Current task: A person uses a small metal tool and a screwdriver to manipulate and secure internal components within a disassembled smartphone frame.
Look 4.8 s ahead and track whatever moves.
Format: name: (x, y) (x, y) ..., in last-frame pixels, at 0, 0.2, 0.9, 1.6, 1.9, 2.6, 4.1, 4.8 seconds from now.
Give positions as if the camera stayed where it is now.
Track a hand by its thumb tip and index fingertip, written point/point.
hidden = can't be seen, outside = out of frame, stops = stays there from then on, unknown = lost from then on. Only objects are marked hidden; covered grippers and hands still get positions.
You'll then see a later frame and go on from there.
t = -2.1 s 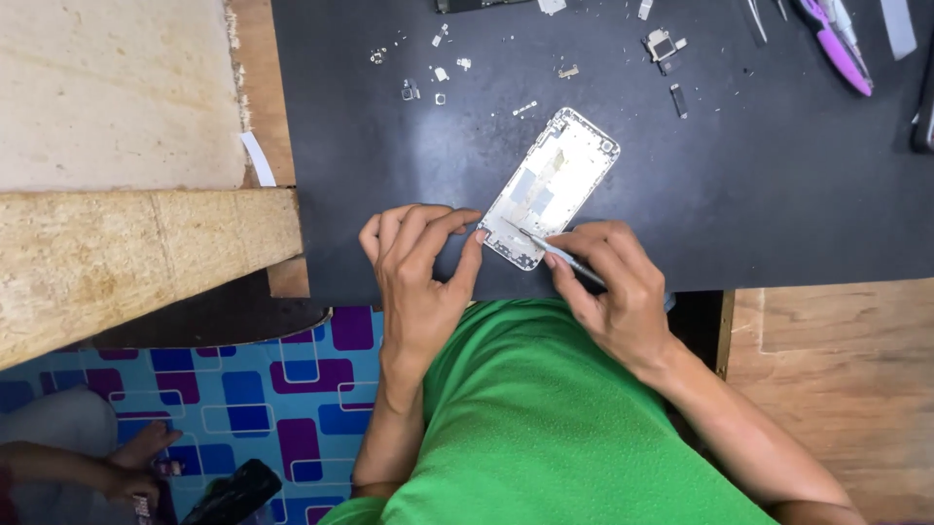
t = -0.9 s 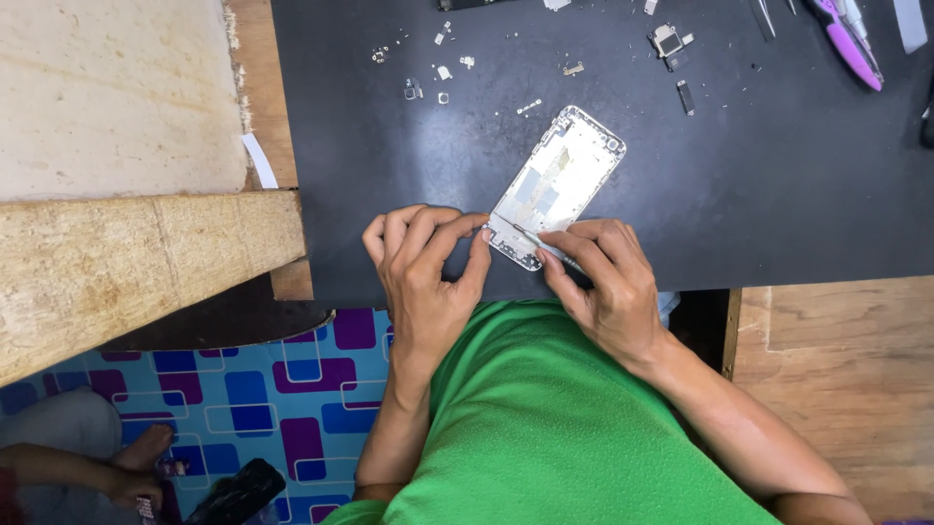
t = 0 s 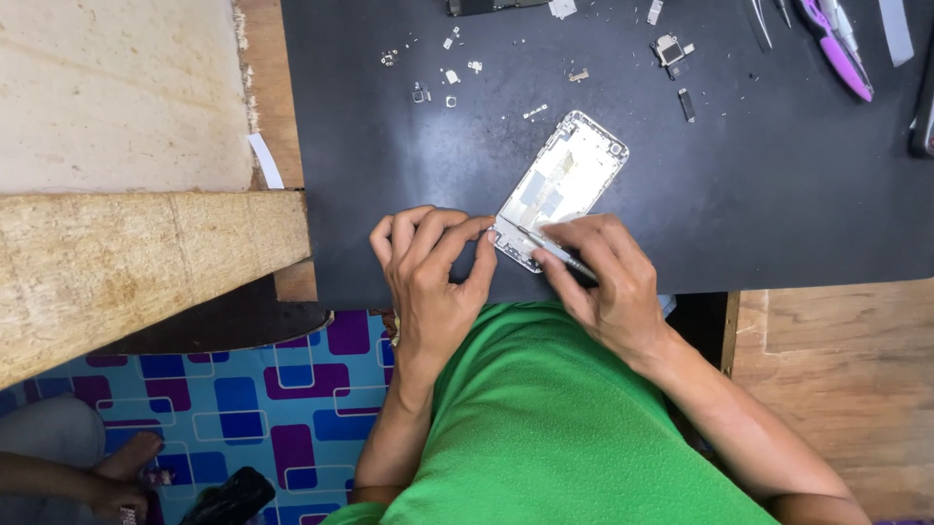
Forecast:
silver smartphone frame: (560, 191) (560, 190) (560, 189) (561, 190) (563, 191) (561, 188) (557, 196) (562, 211)
silver screwdriver with red cap: (560, 254) (559, 253) (564, 252) (563, 252) (568, 252) (575, 237) (632, 199) (610, 191)
left hand: (489, 231)/(494, 224) (489, 231)/(494, 224) (490, 232)/(495, 225) (490, 232)/(495, 225) (491, 232)/(496, 225) (489, 231)/(495, 222) (488, 237)/(495, 220) (506, 267)/(512, 259)
right hand: (543, 246)/(545, 239) (543, 244)/(552, 240) (539, 239)/(551, 239) (536, 239)/(552, 239) (539, 240)/(552, 239) (552, 228)/(564, 228) (593, 209)/(626, 215) (594, 195)/(616, 207)

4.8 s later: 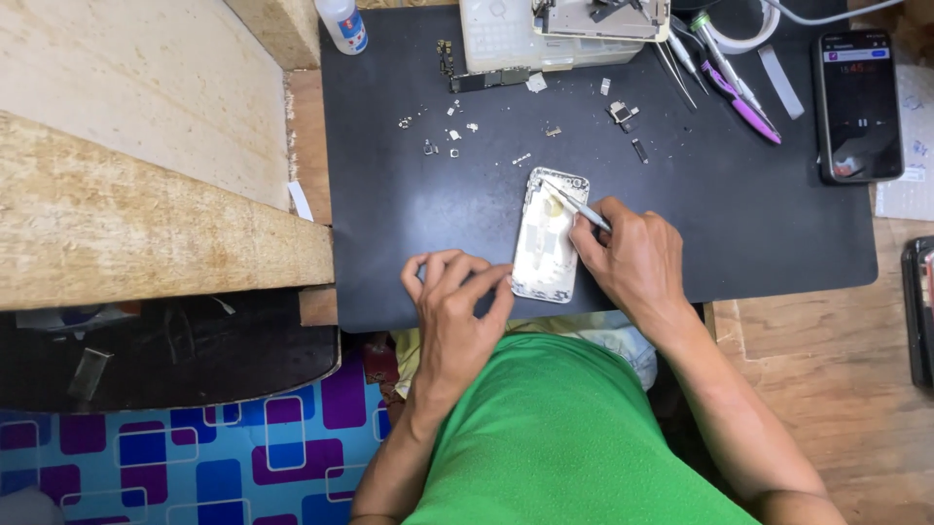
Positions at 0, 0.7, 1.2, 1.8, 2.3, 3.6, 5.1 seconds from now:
silver screwdriver with red cap: (588, 213) (560, 205) (660, 140) (720, 120) (702, 133) stops
small black flex cable: hidden outside outside outside outside outside (515, 233)
left hand: (506, 281)/(511, 272) (549, 313)/(551, 297) (516, 266)/(487, 197) (521, 268)/(501, 197) (541, 265)/(508, 209) (549, 262)/(511, 204) (532, 258)/(502, 198)
right hand: (576, 223)/(595, 234) (554, 212)/(555, 198) (656, 148)/(649, 132) (719, 128)/(724, 115) (706, 88)/(713, 73) outside/(675, 10) (538, 205)/(544, 204)

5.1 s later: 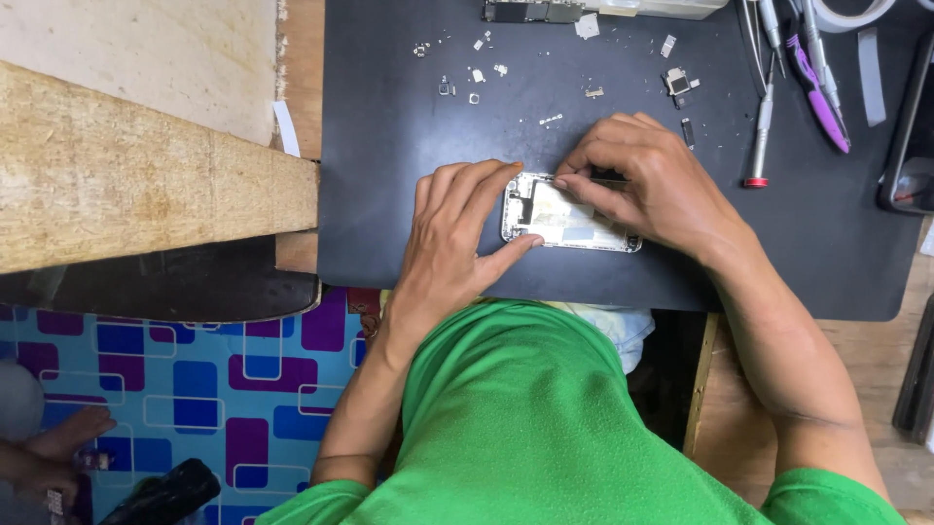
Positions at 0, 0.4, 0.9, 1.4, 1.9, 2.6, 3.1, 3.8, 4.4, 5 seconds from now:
left hand: (540, 240)/(520, 165) (538, 236)/(518, 180) (531, 226)/(522, 198) (530, 224)/(524, 201) (530, 223)/(522, 200) (526, 219)/(523, 199) (526, 219)/(523, 199) (535, 230)/(531, 213) (533, 225)/(526, 205) (506, 216)/(524, 201)

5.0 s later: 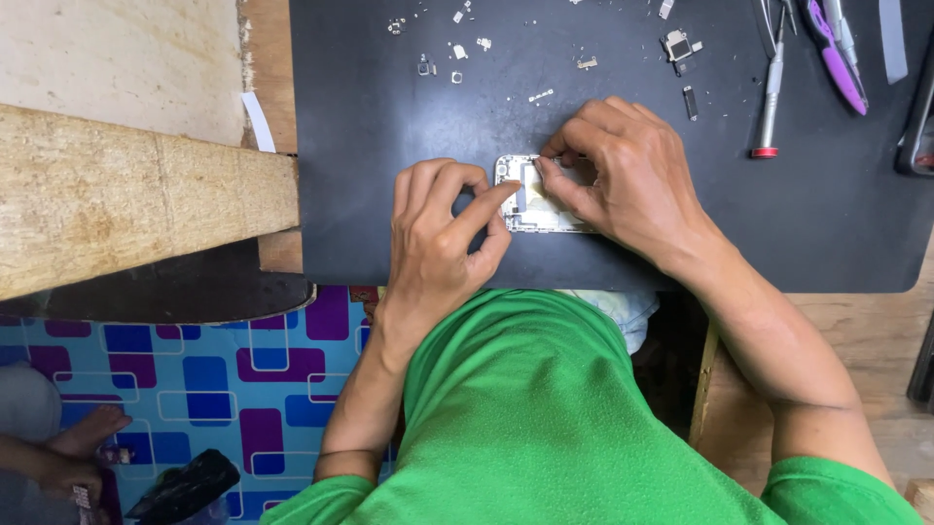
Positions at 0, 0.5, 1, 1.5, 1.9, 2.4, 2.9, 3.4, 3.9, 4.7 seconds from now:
left hand: (496, 206)/(514, 189) (522, 204)/(516, 195) (514, 199)/(510, 204) (513, 201)/(505, 208) (547, 208)/(529, 173) (549, 212)/(526, 174) (553, 210)/(526, 170) (556, 210)/(526, 170) (552, 206)/(525, 169) (555, 216)/(527, 168)
right hand: (544, 162)/(554, 159) (543, 161)/(560, 158) (544, 160)/(558, 154) (543, 160)/(554, 153) (543, 160)/(552, 154) (541, 160)/(552, 156) (546, 160)/(558, 157) (553, 162)/(563, 156) (547, 159)/(558, 158) (576, 209)/(580, 149)

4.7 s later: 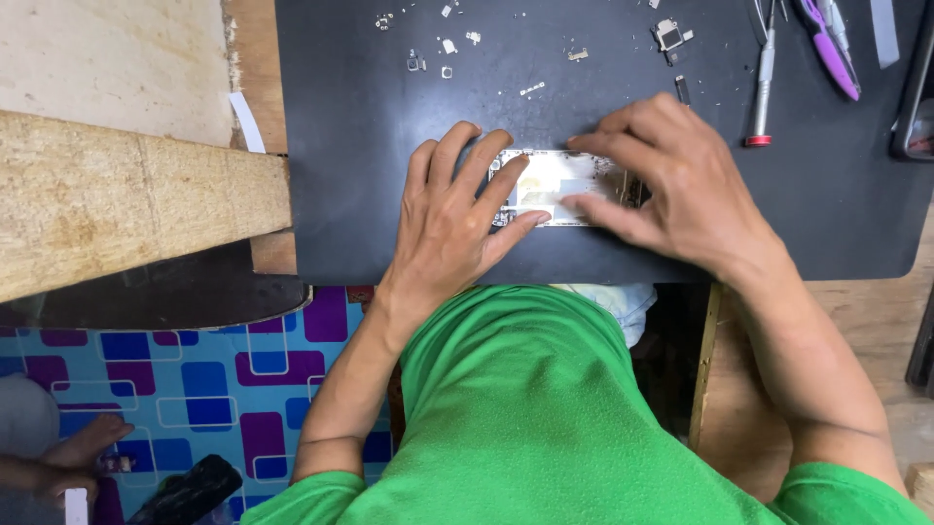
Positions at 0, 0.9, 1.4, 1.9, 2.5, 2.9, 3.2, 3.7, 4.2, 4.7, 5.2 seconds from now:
silver smartphone frame: (562, 188) (575, 184) (575, 185) (569, 188) (569, 187) (567, 188) (568, 188) (564, 189) (563, 189) (568, 187) (582, 181)
silver screwdriver with red cap: (763, 83) (763, 83) (763, 83) (763, 83) (768, 75) (802, 72) (803, 82) (580, 128) (576, 123) (758, 135) (796, 180)
left hand: (548, 210)/(518, 162) (559, 236)/(522, 157) (555, 228)/(521, 158) (551, 229)/(521, 160) (556, 225)/(521, 163) (554, 225)/(523, 162) (553, 226)/(521, 161) (552, 229)/(517, 162) (554, 228)/(519, 162) (554, 226)/(521, 161) (567, 225)/(527, 163)
right hand: (569, 202)/(572, 141) (575, 217)/(585, 147) (574, 219)/(590, 153) (571, 230)/(591, 159) (756, 101)/(779, 85) (805, 94)/(802, 80) (829, 102)/(814, 87) (573, 129)/(561, 109) (567, 124)/(556, 103) (763, 128)/(755, 117) (789, 170)/(796, 166)

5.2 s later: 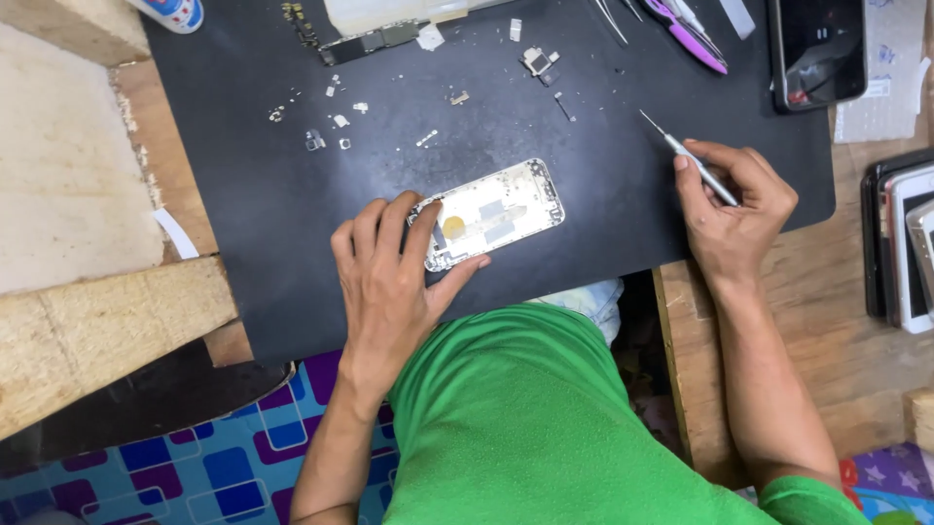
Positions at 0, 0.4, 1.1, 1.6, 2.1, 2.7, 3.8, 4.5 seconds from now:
silver screwdriver with red cap: (692, 160) (691, 159) (692, 160) (598, 206) (621, 184) (621, 185) (503, 239) (501, 243)
right hand: (684, 153)/(689, 148) (684, 149)/(684, 144) (686, 147)/(682, 146) (596, 196)/(586, 191) (622, 174)/(618, 171) (616, 173)/(612, 174) (505, 240)/(509, 235) (493, 239)/(498, 233)

